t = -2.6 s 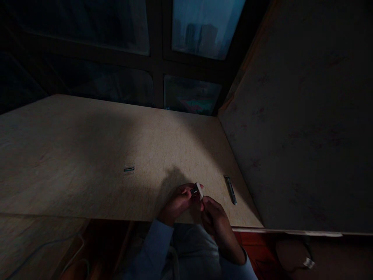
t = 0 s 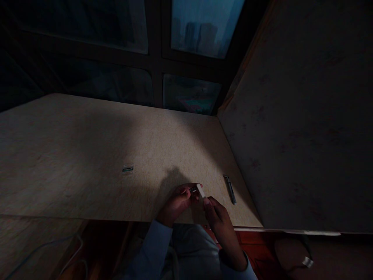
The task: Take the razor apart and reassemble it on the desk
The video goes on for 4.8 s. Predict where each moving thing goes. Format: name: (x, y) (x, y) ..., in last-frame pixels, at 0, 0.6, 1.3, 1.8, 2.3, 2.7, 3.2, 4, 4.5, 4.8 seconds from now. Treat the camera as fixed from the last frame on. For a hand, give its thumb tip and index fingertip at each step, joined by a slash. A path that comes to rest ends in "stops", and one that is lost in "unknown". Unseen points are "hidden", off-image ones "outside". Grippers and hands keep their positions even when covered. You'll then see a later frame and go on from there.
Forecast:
right hand: (205, 199)/(205, 213) (207, 199)/(204, 212) (202, 201)/(201, 214) (206, 199)/(205, 212) (198, 202)/(196, 213) (200, 201)/(201, 215) (204, 199)/(202, 212) (197, 203)/(195, 214) (202, 201)/(202, 214) (205, 199)/(202, 211)

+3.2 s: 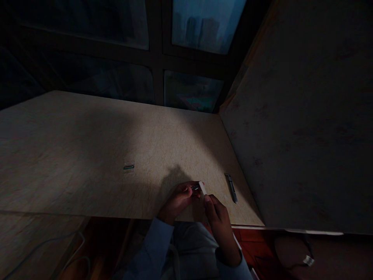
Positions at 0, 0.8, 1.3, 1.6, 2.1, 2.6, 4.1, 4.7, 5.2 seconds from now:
white and gray toothbrush: (207, 201) (200, 203) (204, 202) (209, 201) (221, 199) (237, 199) (243, 205) (214, 183) (214, 178)
dark razor cartridge: (195, 188) (193, 187) (194, 188) (196, 188) (200, 184) (229, 172) (237, 185) stops
left hand: (192, 188)/(199, 184) (191, 188)/(198, 184) (192, 189)/(200, 186) (194, 189)/(199, 185) (201, 187)/(202, 182) (232, 175)/(229, 166) (211, 182)/(212, 177) (128, 177)/(127, 170) (129, 171)/(128, 161)
right hand: (206, 197)/(203, 210) (198, 201)/(196, 212) (203, 200)/(203, 212) (207, 197)/(204, 209) (220, 196)/(217, 208) (239, 198)/(231, 208) (246, 198)/(233, 198) (214, 183)/(211, 189) (214, 181)/(213, 185)

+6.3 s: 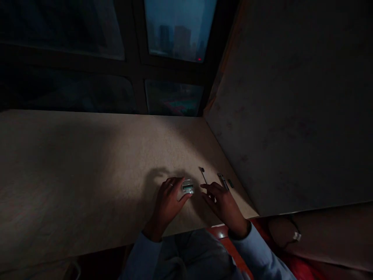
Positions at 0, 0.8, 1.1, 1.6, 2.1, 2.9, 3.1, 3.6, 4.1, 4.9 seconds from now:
silver and black razor handle: (225, 185) (225, 185) (225, 185) (225, 185) (227, 187) (229, 187) (217, 192) (194, 196) (186, 189) (183, 168)
razor cartridge with green strip: (188, 187) (216, 192) (239, 192) (244, 192) (247, 191) (251, 193) (243, 191) (226, 185) (207, 179) (191, 153)
clear plastic cartridge cover: (188, 187) (213, 193) (214, 191) (217, 187) (218, 183) (218, 183) (218, 183) (218, 183) hidden hidden
left hand: (188, 192)/(186, 178) (214, 197)/(215, 185) (223, 196)/(223, 184) (222, 190)/(222, 180) (233, 194)/(228, 197) (232, 195)/(228, 205) (217, 198)/(214, 194) (203, 207)/(204, 198) (188, 187)/(192, 188) (180, 157)/(188, 166)
right hand: (204, 193)/(199, 188) (221, 195)/(216, 193) (240, 194)/(237, 195) (242, 196)/(239, 198) (247, 194)/(242, 194) (251, 196)/(249, 190) (242, 195)/(240, 188) (227, 189)/(224, 181) (206, 188)/(206, 176) (195, 158)/(188, 151)

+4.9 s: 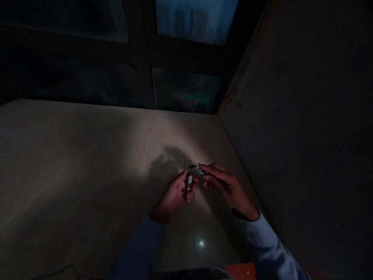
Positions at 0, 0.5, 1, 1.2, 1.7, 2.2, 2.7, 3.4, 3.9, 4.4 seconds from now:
silver and black razor handle: (189, 184) (183, 185) (180, 184) stops
razor cartridge with green strip: (202, 172) (190, 159) (183, 165) (184, 166) (185, 164) (181, 167) stops
left hand: (187, 169)/(196, 181) (184, 173)/(189, 177) (176, 167)/(185, 175) (176, 167)/(185, 175) (177, 168)/(187, 175) stops
right hand: (207, 178)/(197, 167) (191, 167)/(183, 154) (187, 171)/(177, 166) (187, 171)/(180, 167) (187, 169)/(177, 162) (185, 168)/(177, 167) (180, 169)/(173, 167) stops

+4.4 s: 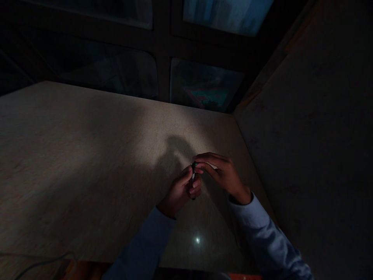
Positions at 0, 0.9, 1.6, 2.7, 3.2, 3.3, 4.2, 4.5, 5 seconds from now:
silver and black razor handle: (193, 180) (190, 178) (191, 174) (190, 174) stops
left hand: (193, 167)/(201, 173) (190, 165)/(197, 171) (194, 167)/(197, 176) (192, 169)/(196, 174) (194, 169)/(198, 168) (194, 169)/(199, 169) (194, 171)/(197, 175) (193, 171)/(194, 178) (193, 169)/(196, 174)
right hand: (199, 165)/(192, 163) (198, 164)/(191, 158) (200, 167)/(197, 158) (201, 164)/(194, 153) stops

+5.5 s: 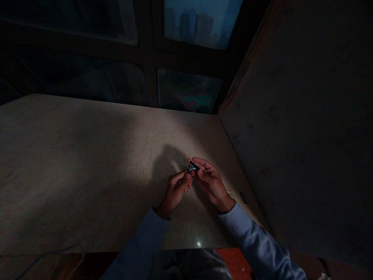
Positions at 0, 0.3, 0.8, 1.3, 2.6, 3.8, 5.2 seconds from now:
white and gray toothbrush: (218, 198) (218, 198) (218, 198) (218, 198) (218, 198) (218, 198) (228, 200)
silver and black razor handle: (189, 177) (209, 201) (229, 222) (227, 223) (239, 208) (208, 204) (218, 202)
razor cartridge with green strip: (194, 166) (216, 189) (230, 198) (225, 201) (234, 191) (205, 189) (216, 186)
left hand: (191, 174)/(191, 185) (213, 199)/(214, 204) (239, 218)/(231, 211) (235, 217)/(228, 215) (216, 213)/(217, 213) unknown
right hand: (198, 171)/(194, 161) (222, 196)/(217, 183) (256, 220)/(246, 206) (232, 236)/(230, 220) (241, 214)/(235, 207) (215, 211)/(210, 203) (232, 213)/(226, 210)

